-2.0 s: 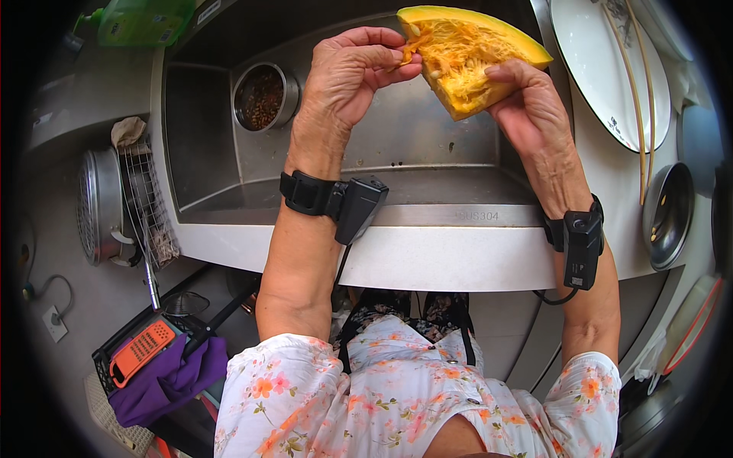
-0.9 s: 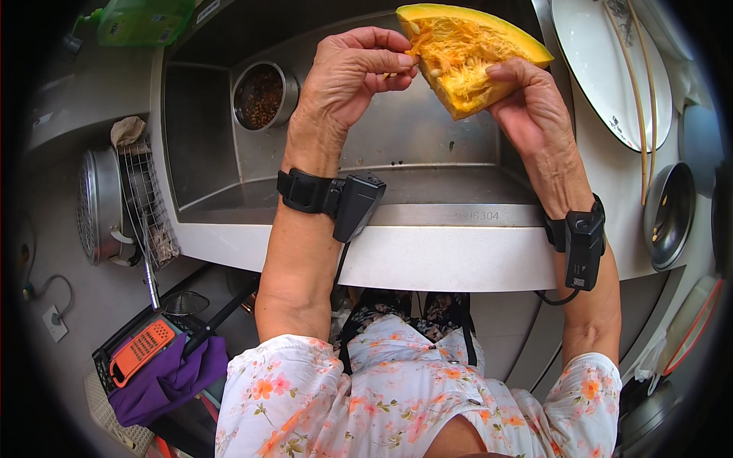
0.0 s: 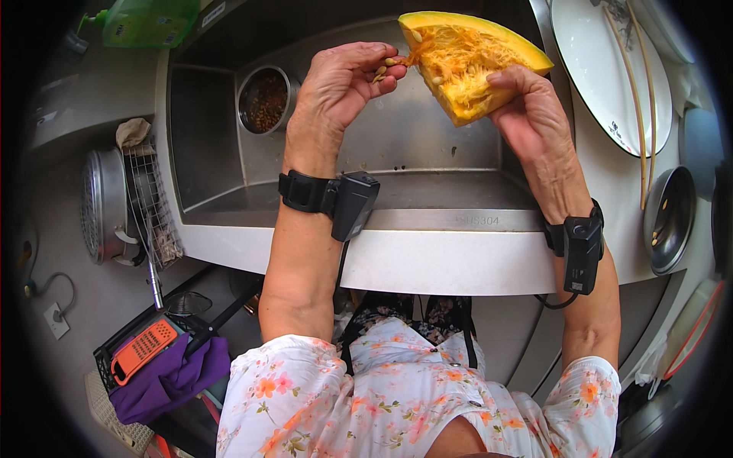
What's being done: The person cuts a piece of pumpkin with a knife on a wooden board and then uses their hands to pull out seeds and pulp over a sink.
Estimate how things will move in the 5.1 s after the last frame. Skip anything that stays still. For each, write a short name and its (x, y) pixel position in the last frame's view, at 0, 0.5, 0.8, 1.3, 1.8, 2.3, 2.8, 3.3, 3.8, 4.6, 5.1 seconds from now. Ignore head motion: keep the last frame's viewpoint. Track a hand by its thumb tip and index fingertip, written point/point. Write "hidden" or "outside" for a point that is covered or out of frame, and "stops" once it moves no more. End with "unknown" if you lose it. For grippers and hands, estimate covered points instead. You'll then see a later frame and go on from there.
yellow pumpkin wedge: (470, 63) (470, 64) (468, 64) (469, 69) (467, 65) (483, 93) (459, 55) (462, 55) (469, 54) (449, 59) (458, 68)
small steel bowl: (670, 219) (670, 219) (670, 219) (670, 219) (670, 219) (670, 219) (670, 219) (670, 219) (670, 219) (698, 216) outside
left hand: (380, 48)/(390, 51) (389, 53)/(390, 52) (391, 40)/(388, 46) (425, 45)/(413, 50) (390, 26)/(397, 18) unknown
right hand: (494, 74)/(491, 50) (494, 75)/(490, 50) (491, 74)/(489, 51) (489, 81)/(486, 53) (481, 73)/(476, 46) (479, 68)/(476, 47) (492, 62)/(461, 66) (482, 69)/(460, 65) (496, 70)/(469, 58) (455, 81)/(433, 71) (477, 71)/(474, 46)

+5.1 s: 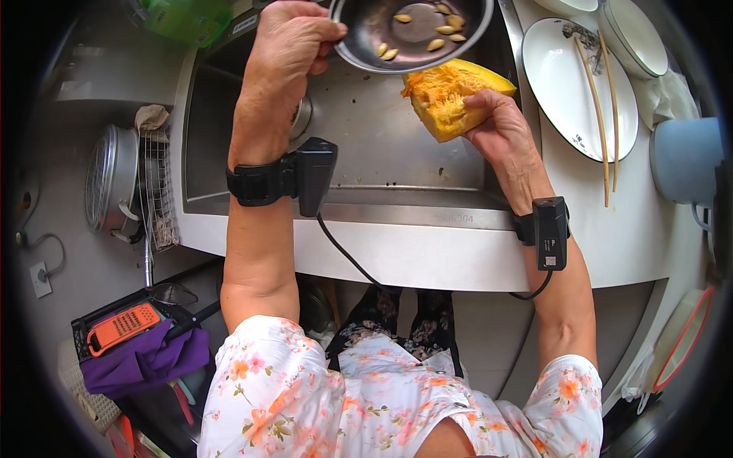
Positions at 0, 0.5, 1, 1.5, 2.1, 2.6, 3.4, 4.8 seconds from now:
yellow pumpkin wedge: (454, 96) (459, 94) (460, 96) (459, 98) (458, 100) (450, 102) (455, 106) (451, 118)
small steel bowl: (412, 21) (360, 80) (360, 101) (362, 120) (357, 112) (363, 106) stops
left hand: (350, 25)/(347, 24) (327, 92)/(320, 89) (331, 113)/(331, 113) (333, 133)/(336, 134) (332, 123)/(336, 128) (354, 68)/(352, 63) (423, 125)/(440, 115) (433, 130)/(438, 121)
right hand: (468, 99)/(468, 79) (474, 101)/(473, 82) (479, 102)/(480, 86) (480, 105)/(478, 89) (478, 105)/(476, 90) (477, 99)/(474, 85) (478, 98)/(469, 87) (460, 116)/(449, 107)

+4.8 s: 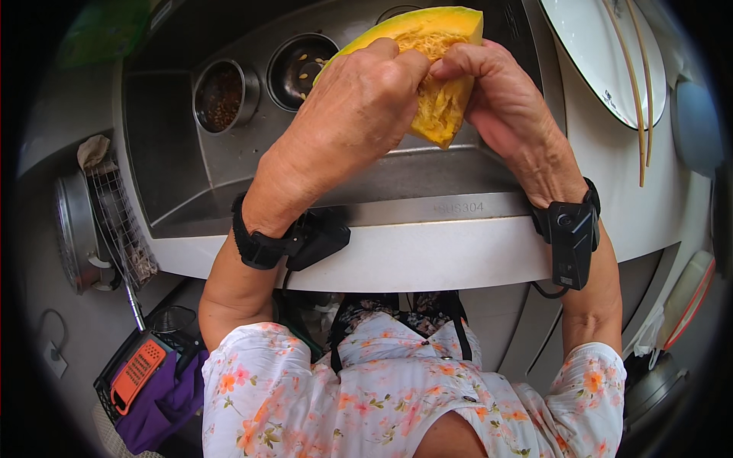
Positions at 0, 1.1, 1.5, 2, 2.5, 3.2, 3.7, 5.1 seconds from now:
yellow pumpkin wedge: (429, 69) (415, 70) (416, 72) (413, 73) (415, 66) (419, 53) (408, 44) (406, 59)
left hand: (405, 88)/(411, 75) (305, 46)/(303, 46) (285, 55)/(288, 52) (279, 60)/(288, 48) (285, 37)/(281, 30) (364, 48)/(359, 25) (346, 39)/(349, 26) (383, 39)/(367, 22)
right hand: (443, 66)/(424, 53) (453, 57)/(436, 46) (454, 60)/(440, 45) (451, 59)/(439, 46) (456, 47)/(444, 38) (470, 33)/(441, 23) (461, 48)/(451, 36) (437, 70)/(407, 45)

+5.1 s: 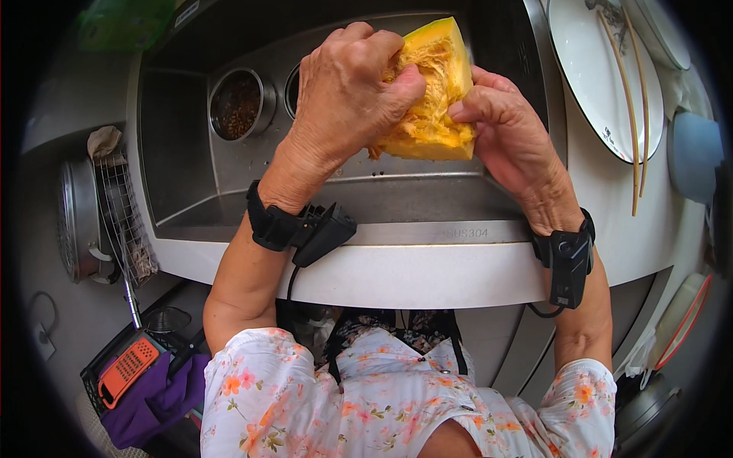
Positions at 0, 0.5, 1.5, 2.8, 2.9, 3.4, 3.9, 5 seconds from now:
yellow pumpkin wedge: (429, 92) (429, 94) (437, 94) (451, 92) stops
left hand: (408, 69)/(394, 51) (395, 69)/(396, 59) (418, 103)/(405, 56) (415, 116)/(424, 110) (425, 117)/(428, 106) (391, 102)/(392, 92) (411, 117)/(433, 98) (405, 92)/(420, 82)
right hand: (457, 105)/(430, 78) (468, 105)/(440, 82) (473, 84)/(455, 76) (493, 82)/(479, 76) (493, 79)/(475, 72) (494, 78)/(474, 68) (492, 78)/(474, 68) (489, 78)/(469, 66)

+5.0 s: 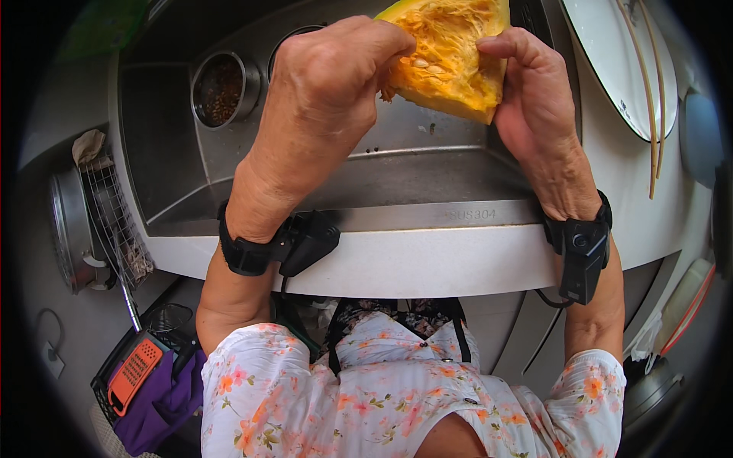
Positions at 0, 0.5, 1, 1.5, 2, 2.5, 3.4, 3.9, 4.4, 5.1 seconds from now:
left hand: (391, 57)/(408, 45) (395, 55)/(407, 42) (384, 65)/(390, 54) (409, 78)/(417, 63) (412, 82)/(417, 68) (425, 80)/(435, 61) (407, 65)/(415, 51) (412, 86)/(421, 69) (412, 88)/(410, 77) (404, 78)/(401, 64)

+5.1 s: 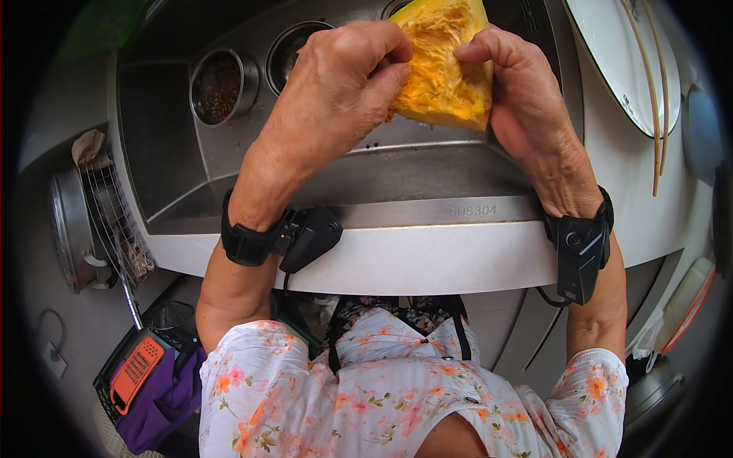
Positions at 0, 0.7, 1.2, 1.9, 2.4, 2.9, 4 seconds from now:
yellow pumpkin wedge: (441, 63) (447, 64) (442, 64) (434, 65) (429, 65) (425, 61) (449, 64)
left hand: (404, 72)/(400, 58) (412, 75)/(422, 61) (416, 59)/(417, 49) (294, 49)/(300, 32) (276, 46)/(288, 29) (361, 23)/(360, 4) (422, 88)/(438, 67)

